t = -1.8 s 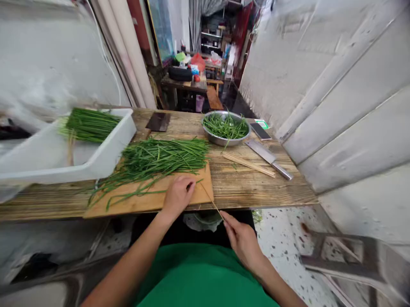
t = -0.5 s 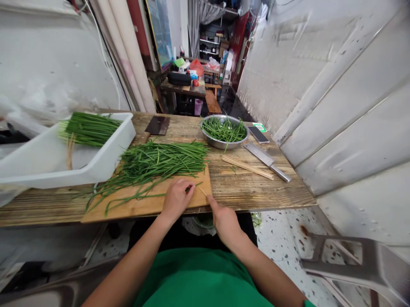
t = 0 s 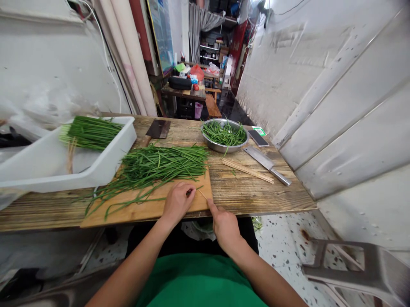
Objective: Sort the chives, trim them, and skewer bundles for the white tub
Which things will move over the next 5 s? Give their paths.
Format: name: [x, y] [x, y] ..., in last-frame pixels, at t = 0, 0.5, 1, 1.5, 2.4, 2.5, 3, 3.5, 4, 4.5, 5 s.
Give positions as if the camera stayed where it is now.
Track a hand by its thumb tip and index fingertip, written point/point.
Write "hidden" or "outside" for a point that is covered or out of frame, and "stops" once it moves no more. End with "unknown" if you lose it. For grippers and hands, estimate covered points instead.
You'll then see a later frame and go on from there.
bamboo skewer: [207, 200] [206, 200] [206, 199] [211, 199] [214, 195] stops
small bunch of chive stalks: [152, 200] [151, 200] [151, 200] [158, 203] [162, 205] [162, 206] [164, 205] stops
left hand: [195, 190]/[197, 192] [194, 190]/[196, 192] [195, 190]/[196, 192] [209, 202]/[211, 204] [200, 185]/[203, 182] [199, 184]/[201, 182] [200, 185]/[201, 183] [200, 185]/[202, 184] [200, 185]/[203, 183] [200, 185]/[203, 183] [209, 198]/[213, 198]
right hand: [218, 216]/[210, 199] [217, 216]/[209, 200] [215, 213]/[208, 198] [216, 204]/[214, 202] [221, 208]/[215, 196] [220, 209]/[213, 197] [220, 210]/[213, 197] [220, 209]/[213, 197] [219, 209]/[212, 197] [219, 208]/[213, 196] [219, 204]/[218, 188]

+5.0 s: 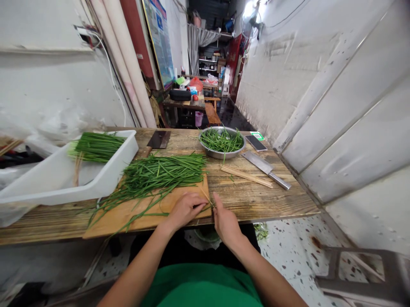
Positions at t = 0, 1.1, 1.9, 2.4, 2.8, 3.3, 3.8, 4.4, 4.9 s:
small bunch of chive stalks: [163, 214] [180, 212] [179, 212] [180, 213] [185, 214] stops
left hand: [206, 205]/[210, 206] [193, 191]/[196, 189] [192, 186]/[194, 186] [192, 184]/[193, 183] [195, 191]/[198, 190] stops
right hand: [216, 211]/[215, 195] [216, 211]/[210, 201] [216, 212]/[210, 201] [216, 212]/[210, 200] [217, 217]/[211, 204] stops

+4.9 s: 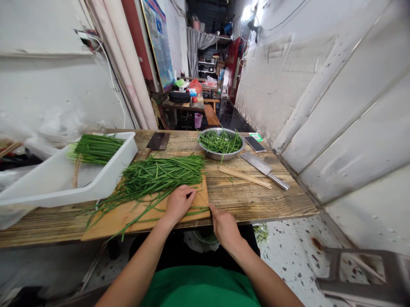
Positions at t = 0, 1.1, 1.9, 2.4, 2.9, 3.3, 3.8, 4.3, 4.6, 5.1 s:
small bunch of chive stalks: [184, 215] [178, 213] [183, 213] [184, 213] [179, 216] [177, 216] [177, 218] stops
left hand: [195, 192]/[198, 192] [190, 189]/[191, 189] [193, 189]/[195, 191] [194, 191]/[196, 192] [190, 190]/[193, 187] [187, 187]/[188, 185] [188, 191]/[190, 189] [192, 189]/[192, 191] [192, 187]/[192, 187] [194, 189]/[196, 186]

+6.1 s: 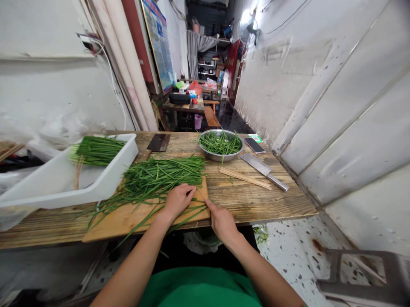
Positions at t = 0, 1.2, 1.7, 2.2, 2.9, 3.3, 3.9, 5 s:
small bunch of chive stalks: [179, 222] [184, 219] [191, 226] [190, 228] [190, 227] [189, 226] [190, 223] [192, 226]
left hand: [195, 190]/[197, 190] [194, 192]/[197, 192] [193, 202]/[193, 204] [196, 194]/[198, 194] [196, 194]/[199, 194] [196, 194]/[200, 195] [197, 198]/[194, 199] [194, 195]/[196, 196]
right hand: [213, 213]/[206, 200] [212, 200]/[210, 200] [219, 211]/[216, 212] [218, 213]/[215, 214] [218, 210]/[214, 214] [217, 210]/[213, 213] [216, 206]/[211, 208] [217, 210]/[212, 214]

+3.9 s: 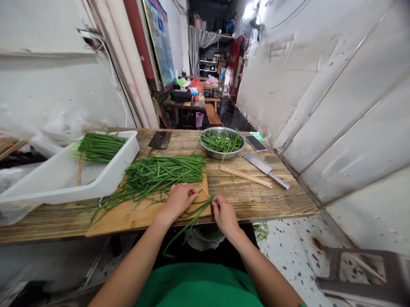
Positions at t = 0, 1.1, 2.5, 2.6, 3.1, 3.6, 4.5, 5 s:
left hand: [197, 195]/[195, 196] [195, 192]/[197, 193] [187, 185]/[189, 182] [190, 187]/[193, 184] [194, 187]/[195, 187] stops

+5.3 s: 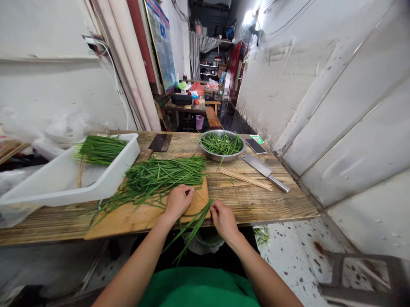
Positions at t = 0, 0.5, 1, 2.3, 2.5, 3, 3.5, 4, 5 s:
left hand: [193, 189]/[195, 191] [194, 190]/[196, 193] [202, 195]/[203, 200] [195, 189]/[197, 190] [195, 190]/[196, 190] [195, 189]/[198, 189] [203, 198]/[205, 203] [192, 187]/[193, 191] [194, 190]/[199, 181]

